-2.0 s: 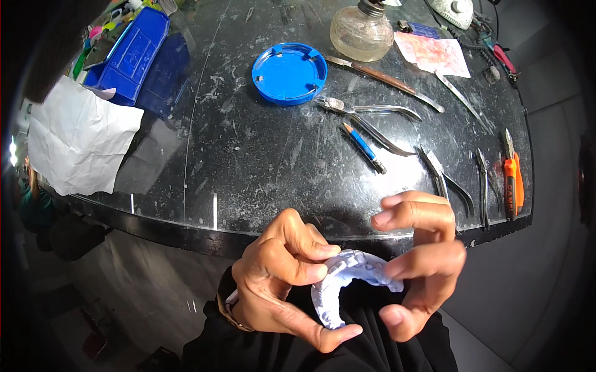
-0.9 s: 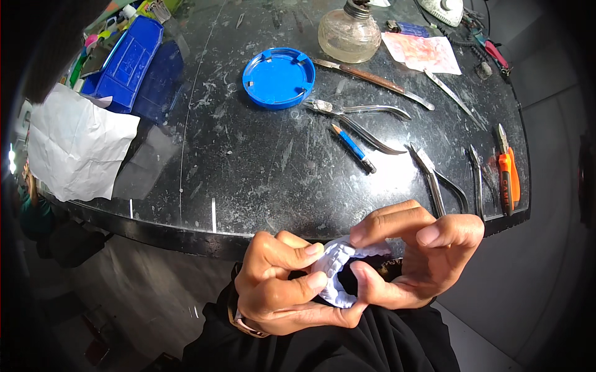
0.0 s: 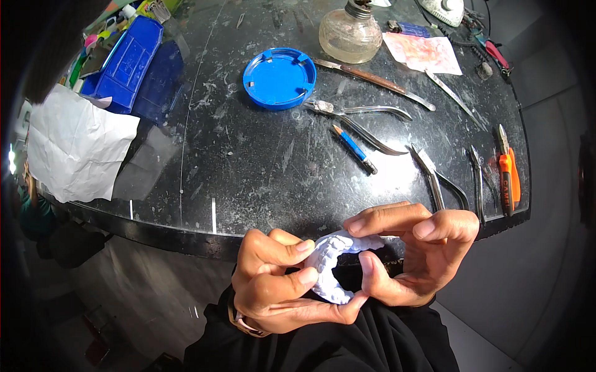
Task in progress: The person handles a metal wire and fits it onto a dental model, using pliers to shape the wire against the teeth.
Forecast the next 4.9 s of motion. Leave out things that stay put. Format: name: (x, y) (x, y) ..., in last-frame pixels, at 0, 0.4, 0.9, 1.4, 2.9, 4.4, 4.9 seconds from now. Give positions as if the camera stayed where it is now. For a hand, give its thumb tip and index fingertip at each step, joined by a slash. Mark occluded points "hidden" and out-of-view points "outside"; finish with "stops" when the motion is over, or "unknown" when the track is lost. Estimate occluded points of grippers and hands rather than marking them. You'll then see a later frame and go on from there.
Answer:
pale blue dental model: (331, 254) (337, 255) (338, 282) (342, 281) (343, 274) (317, 273) (312, 270)
left hand: (359, 293)/(314, 278) (359, 309)/(307, 273) (320, 353)/(301, 270) (320, 352)/(305, 268) (362, 307)/(334, 293) (303, 300)/(295, 316) (297, 300)/(294, 320)
right hand: (357, 260)/(417, 224) (368, 263)/(423, 225) (383, 292)/(408, 242) (386, 288)/(395, 242) (376, 268)/(444, 232) (302, 310)/(346, 295) (305, 320)/(351, 293)

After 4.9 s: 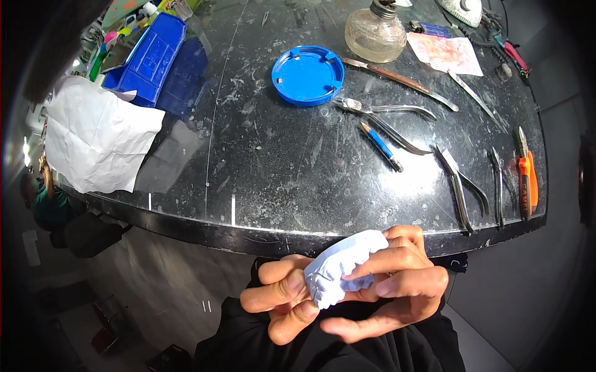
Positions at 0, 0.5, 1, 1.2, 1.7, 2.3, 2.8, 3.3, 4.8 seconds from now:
pale blue dental model: (337, 265) (344, 260) (363, 297) (353, 331) (334, 333) (327, 329) (324, 321) (318, 315) (291, 263)
left hand: (321, 295)/(316, 315) (359, 263)/(323, 297) (359, 311)/(329, 315) (339, 326)/(318, 338) (319, 346)/(320, 348) (314, 356)/(318, 343) (314, 354)/(310, 332) (312, 353)/(306, 322) (300, 315)/(257, 280)
right hand: (326, 315)/(375, 289) (346, 276)/(454, 249) (370, 309)/(418, 277) (375, 332)/(446, 297) (383, 343)/(441, 328) (365, 355)/(364, 330) (347, 330)/(353, 321) (358, 329)/(341, 311) (406, 304)/(476, 266)

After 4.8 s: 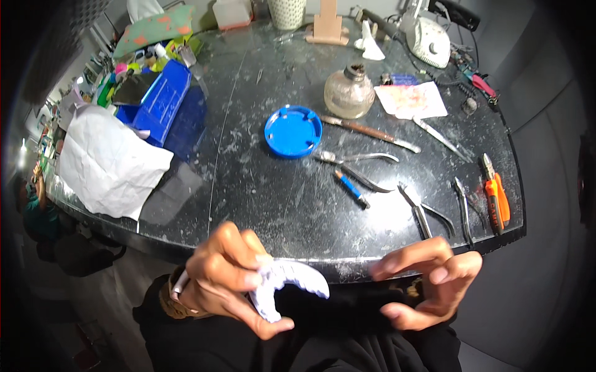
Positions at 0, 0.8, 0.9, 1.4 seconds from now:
pale blue dental model: (282, 276) (289, 154) (287, 146) (274, 130)
blue lighter: (399, 80) (396, 72) (400, 52) (392, 70)
left hand: (291, 323)/(257, 285) (301, 200)/(274, 171) (301, 195)/(267, 152) (289, 172)/(254, 128)
right hand: (378, 309)/(429, 270) (399, 85)/(398, 73) (403, 60)/(404, 56) (386, 66)/(400, 84)

